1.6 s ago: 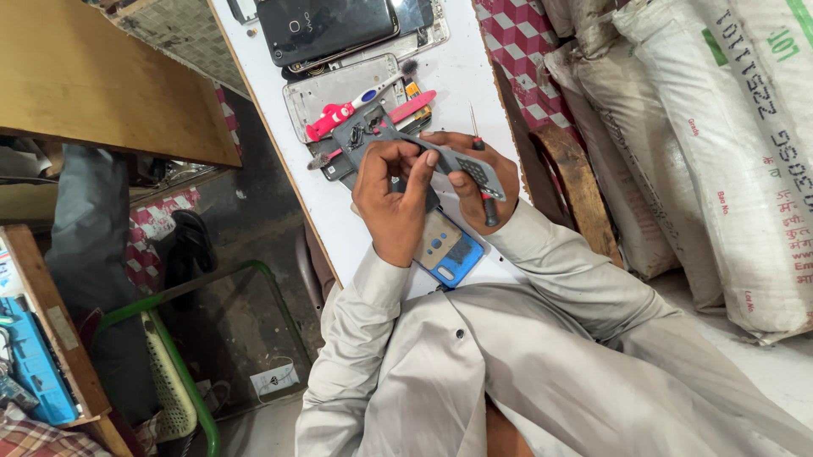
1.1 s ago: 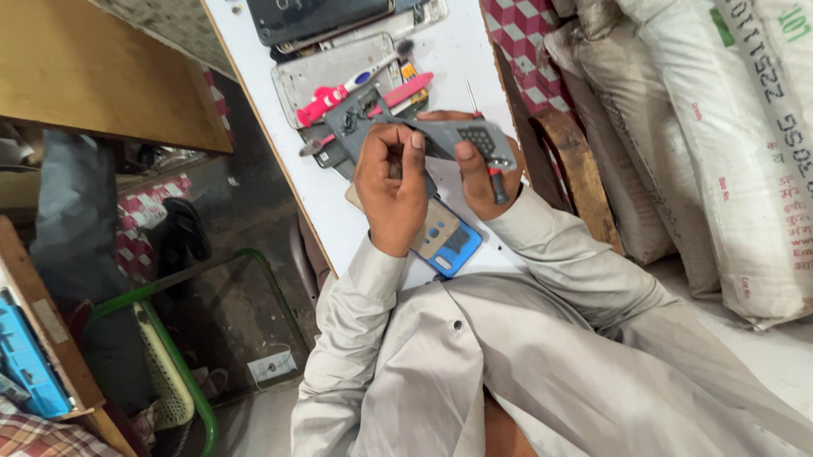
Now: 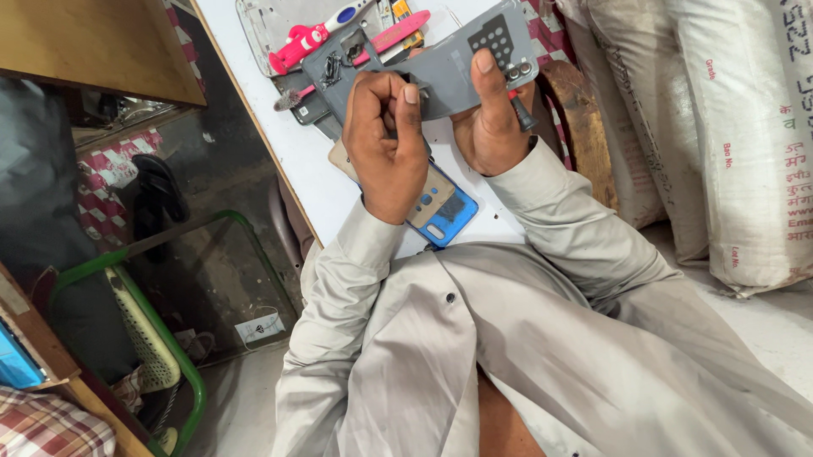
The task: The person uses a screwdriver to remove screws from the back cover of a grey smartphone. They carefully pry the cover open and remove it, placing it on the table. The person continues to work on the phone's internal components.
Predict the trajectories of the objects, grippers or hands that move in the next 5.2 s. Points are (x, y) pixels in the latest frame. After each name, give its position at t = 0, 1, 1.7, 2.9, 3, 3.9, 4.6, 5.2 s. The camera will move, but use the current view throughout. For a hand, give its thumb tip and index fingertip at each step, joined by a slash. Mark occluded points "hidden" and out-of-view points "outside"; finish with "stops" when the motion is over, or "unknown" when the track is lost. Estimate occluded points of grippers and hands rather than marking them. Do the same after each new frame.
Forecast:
grey phone back cover: (455, 70) (454, 67) (462, 60) (478, 60) (495, 38) (438, 93) (384, 71) (374, 74)
red and black screwdriver: (516, 102) (525, 99) (534, 99) (566, 85) (569, 84) (499, 79) (452, 104) (431, 127)
left hand: (410, 88)/(403, 98) (406, 96)/(403, 100) (392, 89)/(390, 89) (416, 102)/(414, 115) (402, 106)/(401, 119) (398, 105)/(394, 65) (367, 105)/(355, 53) (370, 113)/(365, 54)
right hand: (485, 60)/(462, 34) (499, 47)/(446, 35) (509, 49)/(462, 30) (534, 37)/(480, 36) (553, 17)/(500, 13) (451, 62)/(449, 36) (404, 105)/(418, 39) (394, 115)/(385, 83)

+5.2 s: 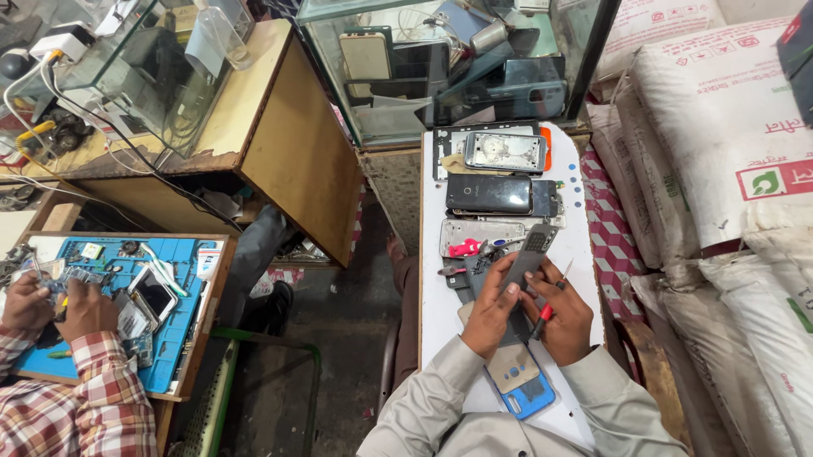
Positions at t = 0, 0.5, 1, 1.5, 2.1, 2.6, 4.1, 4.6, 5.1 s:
grey phone back cover: (523, 268) (522, 264) (530, 267) (556, 272) (555, 282) (553, 285) (505, 272) (497, 272) (495, 273)
red and black screwdriver: (547, 311) (548, 310) (555, 307) (587, 295) (596, 293) (594, 292) (604, 325) (535, 335) (529, 341)
left hand: (516, 285)/(520, 257) (509, 285)/(518, 261) (517, 291)/(528, 272) (552, 304)/(550, 265) outside outside (493, 275)/(508, 255) (469, 264)/(507, 249) (468, 267)/(512, 259)
right hand: (523, 295)/(529, 275) (519, 300)/(532, 274) (533, 286)/(537, 272) (556, 284)/(563, 276) (571, 280)/(578, 272) (568, 280)/(577, 273) (602, 308)/(574, 282) (515, 328)/(517, 315) (508, 332)/(510, 322)

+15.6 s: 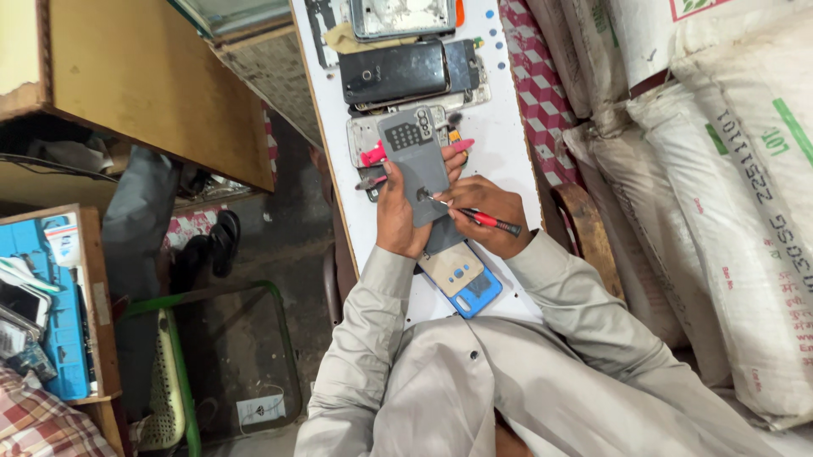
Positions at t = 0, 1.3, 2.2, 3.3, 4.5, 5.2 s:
grey phone back cover: (417, 165) (418, 171) (426, 174) (432, 169) (446, 172) (437, 173)
red and black screwdriver: (479, 217) (477, 213) (491, 201) (500, 208) (487, 211) (581, 166)
left hand: (381, 165)/(438, 146) (380, 173)/(446, 152) (392, 166)/(442, 156) (398, 167)/(452, 151) (421, 176)/(460, 170) (404, 168)/(455, 157)
right hand: (453, 213)/(453, 205) (450, 210)/(449, 199) (463, 202)/(460, 194) (470, 200)/(474, 188) (456, 201)/(460, 198) (568, 142)/(577, 116)

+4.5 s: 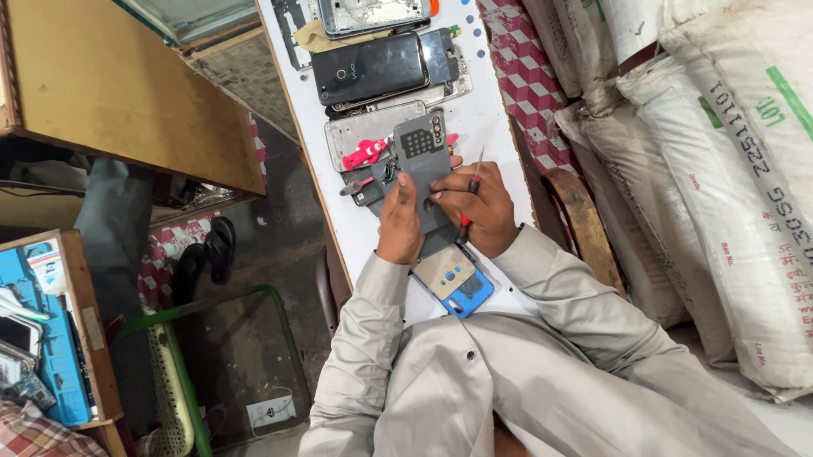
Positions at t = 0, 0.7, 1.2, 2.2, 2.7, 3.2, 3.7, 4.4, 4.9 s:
red and black screwdriver: (469, 209) (562, 155) (474, 209) (484, 202) (487, 205) stops
left hand: (398, 178)/(440, 167) (379, 173)/(433, 155) (392, 171)/(421, 148) (396, 175)/(423, 167) (400, 176)/(425, 171) stops
right hand: (436, 201)/(439, 198) (546, 131)/(554, 103) (454, 209)/(452, 187) (458, 195)/(461, 183) (459, 197)/(462, 189) (458, 196)/(459, 187) (459, 200)/(461, 191) (461, 201)/(462, 189) (457, 204)/(459, 195)

